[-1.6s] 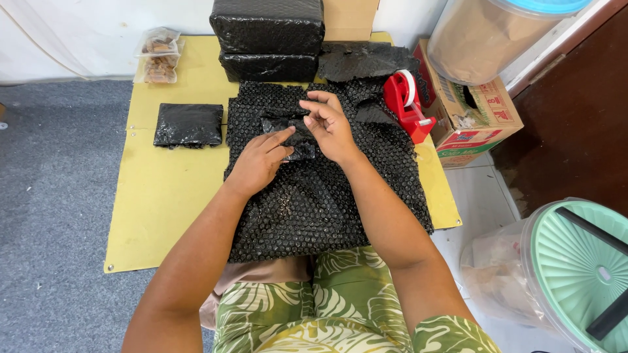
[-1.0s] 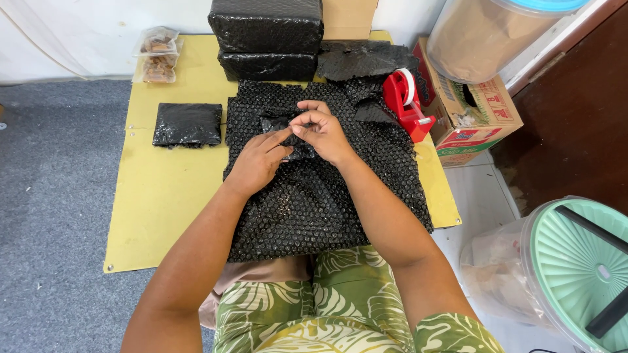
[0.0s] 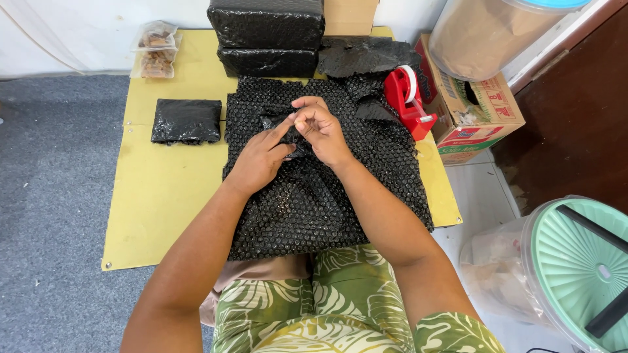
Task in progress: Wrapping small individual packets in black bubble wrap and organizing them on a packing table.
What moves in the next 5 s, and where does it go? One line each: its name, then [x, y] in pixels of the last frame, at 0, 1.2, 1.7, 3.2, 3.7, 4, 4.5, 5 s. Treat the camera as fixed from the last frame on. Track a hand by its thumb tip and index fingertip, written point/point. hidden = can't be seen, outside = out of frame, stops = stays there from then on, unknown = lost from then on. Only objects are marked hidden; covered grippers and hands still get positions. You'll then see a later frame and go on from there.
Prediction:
strip of clear tape: hidden hidden hidden [298, 134] hidden hidden hidden [293, 123]
right hand: [297, 122]/[298, 125] [299, 120]/[301, 109] [295, 127]/[293, 99] [305, 134]/[311, 136] [294, 131]/[306, 133] [290, 129]/[303, 124] [294, 127]/[293, 113] [302, 119]/[304, 120]

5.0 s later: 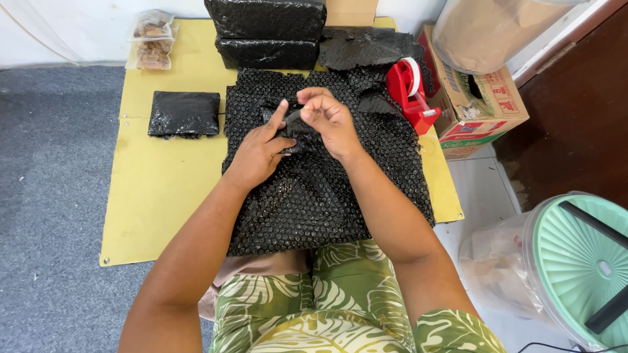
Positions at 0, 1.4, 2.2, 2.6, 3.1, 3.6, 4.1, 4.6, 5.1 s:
strip of clear tape: [293, 117] hidden hidden hidden [289, 129] [289, 125] [290, 126] [293, 126] hidden
right hand: [302, 113]/[305, 115] [293, 145]/[300, 136] [293, 150]/[298, 136] [292, 150]/[298, 134] [292, 145]/[296, 133] [294, 135]/[296, 130] [292, 132]/[298, 130] [294, 137]/[302, 119] [302, 107]/[305, 109]

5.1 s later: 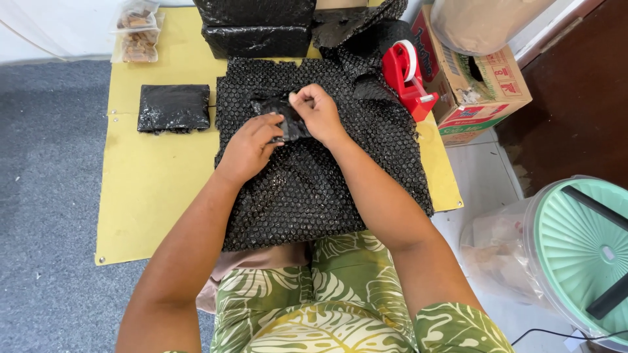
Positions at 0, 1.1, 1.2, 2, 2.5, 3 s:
small packet wrapped in black bubble wrap: [283, 117] [264, 104] [264, 104] [265, 110] [262, 108] [251, 106]
left hand: [285, 142]/[283, 134] [256, 120]/[243, 102] [256, 121]/[243, 103] [257, 121]/[245, 104] [247, 111]/[240, 100] [232, 107]/[225, 105]
right hand: [292, 96]/[295, 98] [285, 110]/[294, 66] [288, 114]/[293, 80] [286, 111]/[288, 83] [289, 99]/[290, 98] [289, 98]/[282, 103]

